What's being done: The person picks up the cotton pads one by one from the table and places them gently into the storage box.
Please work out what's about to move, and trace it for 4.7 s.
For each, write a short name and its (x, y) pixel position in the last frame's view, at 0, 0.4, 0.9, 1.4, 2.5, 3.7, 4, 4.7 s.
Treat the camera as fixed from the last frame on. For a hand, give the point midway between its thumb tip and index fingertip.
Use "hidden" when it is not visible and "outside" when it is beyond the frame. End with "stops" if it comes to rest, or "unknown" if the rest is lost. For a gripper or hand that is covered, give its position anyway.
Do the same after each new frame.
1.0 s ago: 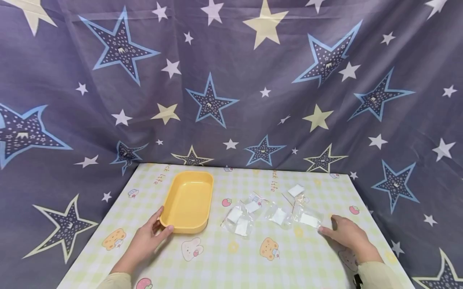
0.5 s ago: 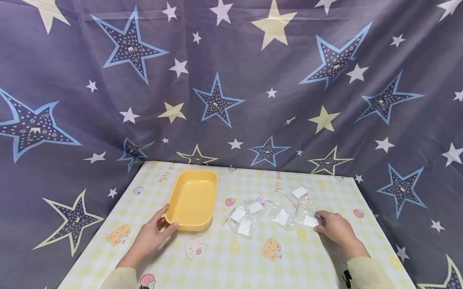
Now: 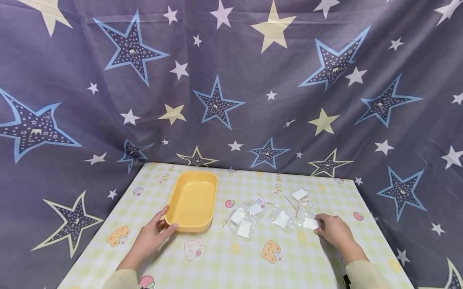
cotton pad in clear bag: (309, 222) (308, 222) (309, 222) (310, 222) (310, 217) (284, 198) (278, 197) (271, 195)
right hand: (309, 222) (309, 223) (310, 222) (310, 222) (311, 215) (285, 197) (280, 196) (271, 193)

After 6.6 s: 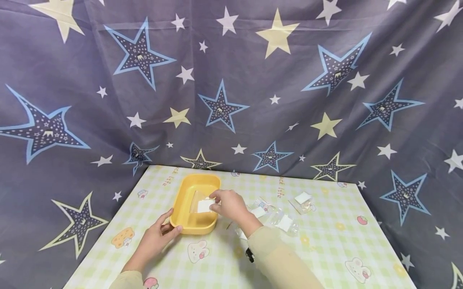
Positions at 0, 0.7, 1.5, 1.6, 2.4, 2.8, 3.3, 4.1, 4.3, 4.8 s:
cotton pad in clear bag: (204, 206) (192, 217) stops
right hand: (205, 201) (196, 206) (200, 204) (201, 204) (247, 194) (275, 197) (294, 204) (298, 200) (297, 201) (297, 204)

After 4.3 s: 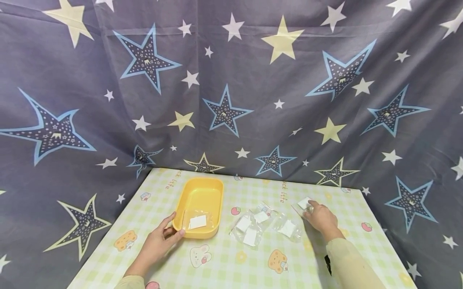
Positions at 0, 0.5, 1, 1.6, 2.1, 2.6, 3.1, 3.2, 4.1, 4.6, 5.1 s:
cotton pad in clear bag: (304, 205) (304, 204) (304, 206) (306, 207) (309, 208) (319, 204) (321, 203) (320, 203) (268, 194) (230, 190) (205, 198)
right hand: (301, 206) (300, 208) (301, 211) (303, 209) (310, 210) (317, 207) (319, 207) (317, 206) (265, 196) (230, 192) (205, 200)

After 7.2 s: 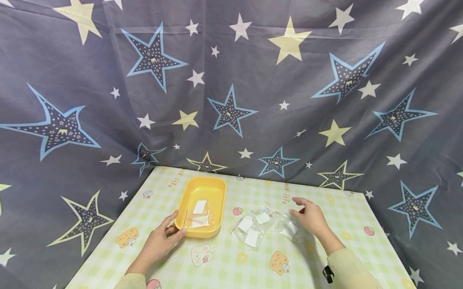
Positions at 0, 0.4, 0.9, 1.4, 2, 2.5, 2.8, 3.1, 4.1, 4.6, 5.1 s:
cotton pad in clear bag: (289, 230) (289, 230) (290, 231) (290, 230) (290, 226) (294, 216) (293, 212) (289, 207) (257, 193) (227, 191) (204, 195)
right hand: (285, 204) (282, 218) (283, 230) (285, 231) (287, 226) (290, 216) (289, 212) (284, 207) (251, 194) (222, 191) (202, 195)

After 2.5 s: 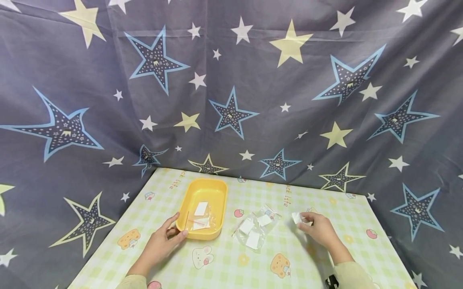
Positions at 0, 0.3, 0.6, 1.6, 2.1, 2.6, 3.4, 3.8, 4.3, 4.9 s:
cotton pad in clear bag: (296, 218) (295, 214) (291, 209) (259, 195) (228, 193) (205, 197) (197, 216) stops
right hand: (292, 218) (290, 214) (286, 209) (253, 195) (223, 193) (203, 197) (229, 203) (266, 204) (278, 210) (254, 226)

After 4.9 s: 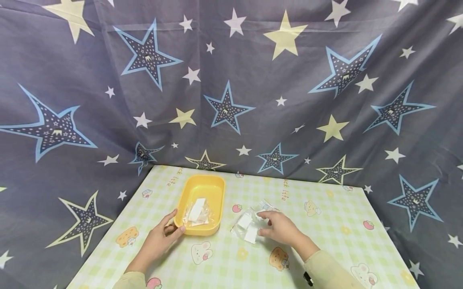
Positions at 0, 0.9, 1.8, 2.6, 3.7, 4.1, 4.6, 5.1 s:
cotton pad in clear bag: (245, 222) (241, 224) (244, 217) (224, 202) (210, 214) stops
right hand: (252, 222) (235, 223) (239, 219) (222, 199) (271, 207) (273, 208) (270, 209) (265, 207)

